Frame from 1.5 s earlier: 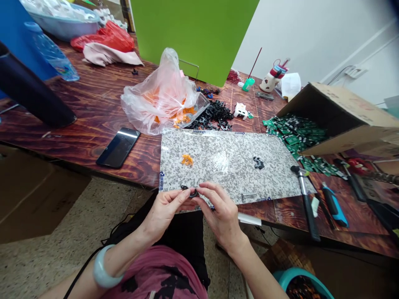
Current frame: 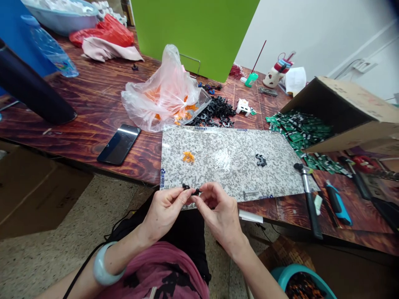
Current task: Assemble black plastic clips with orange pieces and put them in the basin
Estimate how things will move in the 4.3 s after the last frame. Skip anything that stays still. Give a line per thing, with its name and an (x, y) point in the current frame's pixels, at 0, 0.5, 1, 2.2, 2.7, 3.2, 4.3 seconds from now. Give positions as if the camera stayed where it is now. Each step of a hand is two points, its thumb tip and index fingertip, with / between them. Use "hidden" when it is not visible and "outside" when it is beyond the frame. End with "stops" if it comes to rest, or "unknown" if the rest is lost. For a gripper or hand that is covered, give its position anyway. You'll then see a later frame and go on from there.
black plastic clip: (193, 190) (192, 203) (194, 202) (196, 193) (184, 180) (182, 179) (186, 184)
orange plastic piece: (188, 157) (188, 157) (188, 157) (188, 157) (188, 157) (192, 157) (187, 186)
left hand: (192, 194)/(194, 206) (194, 208)/(188, 225) (194, 199)/(194, 210) (192, 197)/(188, 214) (180, 180)/(182, 192) (182, 183)/(183, 190) (187, 191)/(188, 198)
right hand: (195, 199)/(199, 194) (192, 211)/(200, 204) (196, 213)/(197, 203) (199, 197)/(197, 200) (192, 158)/(194, 160) (197, 158)/(196, 161) (195, 185)/(189, 183)

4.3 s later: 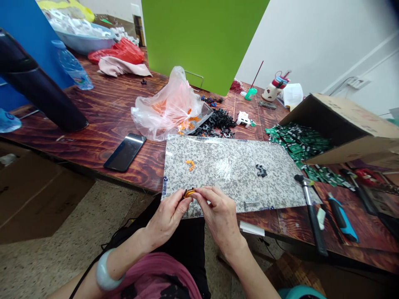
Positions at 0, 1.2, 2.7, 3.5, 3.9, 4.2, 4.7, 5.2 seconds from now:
black plastic clip: (188, 192) (192, 205) (194, 210) (187, 215) (184, 217) (181, 222) stops
orange plastic piece: (190, 194) (191, 210) (194, 213) (188, 214) (185, 215) (180, 222) (178, 220) (176, 221)
hammer with black handle: (310, 213) (310, 213) (310, 213) (310, 213) (308, 202) (312, 202) (217, 246) (213, 247)
left hand: (189, 199)/(189, 207) (186, 212)/(188, 222) (189, 216)/(188, 227) unknown
right hand: (197, 194)/(191, 191) (195, 210)/(193, 210) (200, 215)/(197, 216) (237, 199)/(235, 194) (314, 195)/(317, 197) (303, 197)/(303, 203) (215, 251)/(211, 254) (215, 256)/(211, 259)

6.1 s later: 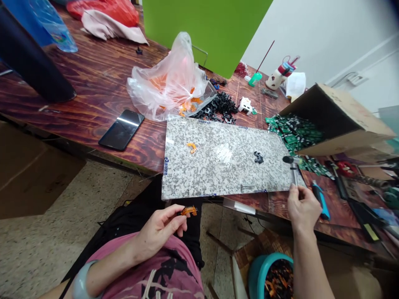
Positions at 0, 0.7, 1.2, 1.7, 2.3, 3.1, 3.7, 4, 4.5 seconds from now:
black plastic clip: (190, 212) (197, 208) (210, 213) (245, 222) hidden hidden hidden hidden hidden
orange plastic piece: (189, 211) (197, 210) (209, 216) (244, 221) hidden hidden hidden hidden hidden
hammer with black handle: (296, 187) (305, 193) (306, 197) stops
black plastic clip: (258, 158) (258, 158) (258, 158) (258, 158) (258, 158) (255, 154) (208, 185) (203, 185) (199, 177)
small white pin: hidden hidden hidden hidden hidden hidden hidden (222, 157) (219, 169)
left hand: (185, 216)/(190, 217) (189, 213)/(199, 207) (201, 219)/(211, 215) (209, 224)/(217, 202) (203, 218)/(212, 215) (199, 201)/(206, 204) (208, 186)/(210, 193) (202, 184)/(205, 190) (199, 178)/(204, 186)
right hand: (291, 188)/(292, 189) (298, 183)/(298, 183) (215, 219)/(213, 214) (252, 227)/(248, 224) (307, 239)/(302, 235) (263, 158)/(256, 160) (225, 173)/(218, 176) (225, 162)/(220, 160) (221, 172)/(216, 168)

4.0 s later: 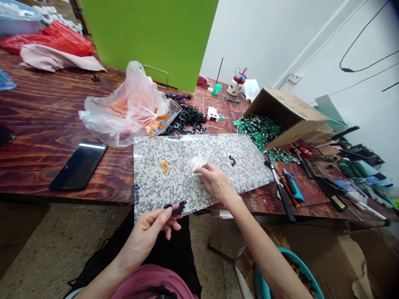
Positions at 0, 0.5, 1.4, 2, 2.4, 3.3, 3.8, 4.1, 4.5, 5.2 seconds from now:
black plastic clip: (177, 208) (171, 200) (174, 202) (172, 202) (170, 204) (168, 222) (170, 214) (170, 213) (171, 208) (168, 204)
small white pin: (196, 171) (188, 188) (172, 215) (169, 216) (168, 212) hidden hidden hidden hidden hidden
left hand: (174, 209)/(181, 212) (170, 203)/(178, 209) (170, 208)/(177, 216) (170, 206)/(177, 210) (164, 208)/(171, 213) (169, 221)/(169, 238) (166, 210)/(169, 222) (166, 211)/(169, 224) (168, 209)/(172, 222) (167, 206)/(172, 222)
right hand: (200, 175)/(194, 174) (191, 191)/(185, 188) (175, 215)/(171, 218) (172, 218)/(168, 218) (174, 213)/(174, 214) (175, 225)/(182, 226) (176, 223)/(178, 211) (175, 220)/(177, 208) (174, 215)/(174, 205) (174, 212)/(173, 213)

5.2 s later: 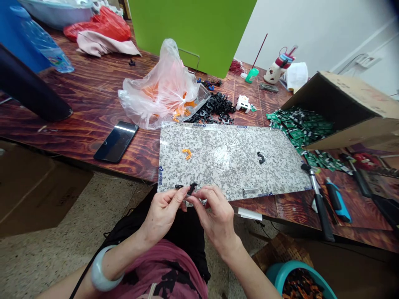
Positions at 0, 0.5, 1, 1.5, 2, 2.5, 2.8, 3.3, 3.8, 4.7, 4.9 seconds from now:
black plastic clip: (189, 189) (188, 193) (190, 198) (189, 206) (188, 207) (190, 204) (189, 202) (189, 201) stops
left hand: (188, 191)/(191, 206) (189, 197)/(188, 212) (191, 202)/(191, 217) (190, 211)/(188, 227) (190, 207)/(189, 225) (190, 204)/(189, 221) (189, 201)/(189, 216) (190, 206)/(183, 220) (188, 203)/(190, 217) (186, 193)/(192, 208) (189, 196)/(192, 209)
right hand: (195, 198)/(194, 198) (197, 200)/(196, 203) (198, 203)/(198, 205) (195, 212)/(197, 215) (193, 214)/(198, 210) (195, 211)/(197, 205) (195, 208)/(196, 205) (194, 200)/(190, 196) (195, 201)/(193, 199) (192, 193)/(192, 204) (193, 191)/(193, 203)

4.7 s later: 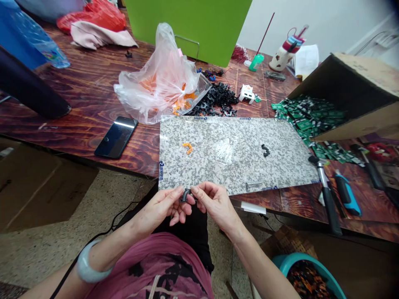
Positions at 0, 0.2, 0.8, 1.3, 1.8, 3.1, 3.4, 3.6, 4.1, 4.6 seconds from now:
black plastic clip: (186, 195) (187, 194) (189, 192) (180, 177) (176, 175) (184, 180) (185, 183) (185, 187) (186, 193) (188, 195)
orange plastic piece: (188, 147) (188, 147) (188, 147) (186, 145) (195, 153) (185, 182) (185, 186) (185, 190) (185, 197) (187, 199)
left hand: (187, 188)/(193, 203) (189, 191)/(193, 204) (190, 192)/(190, 207) (176, 174)/(181, 188) (167, 168)/(177, 183) (183, 187)/(185, 196) (182, 190)/(183, 202) (183, 193)/(184, 205) (183, 199)/(181, 213) (184, 201)/(182, 215)
right hand: (192, 187)/(193, 199) (193, 186)/(193, 198) (189, 188)/(192, 199) (186, 149)/(194, 155) (198, 154)/(199, 156) (192, 185)/(189, 184) (190, 190)/(189, 181) (189, 192)/(186, 185) (189, 197)/(188, 198) (192, 201)/(189, 200)

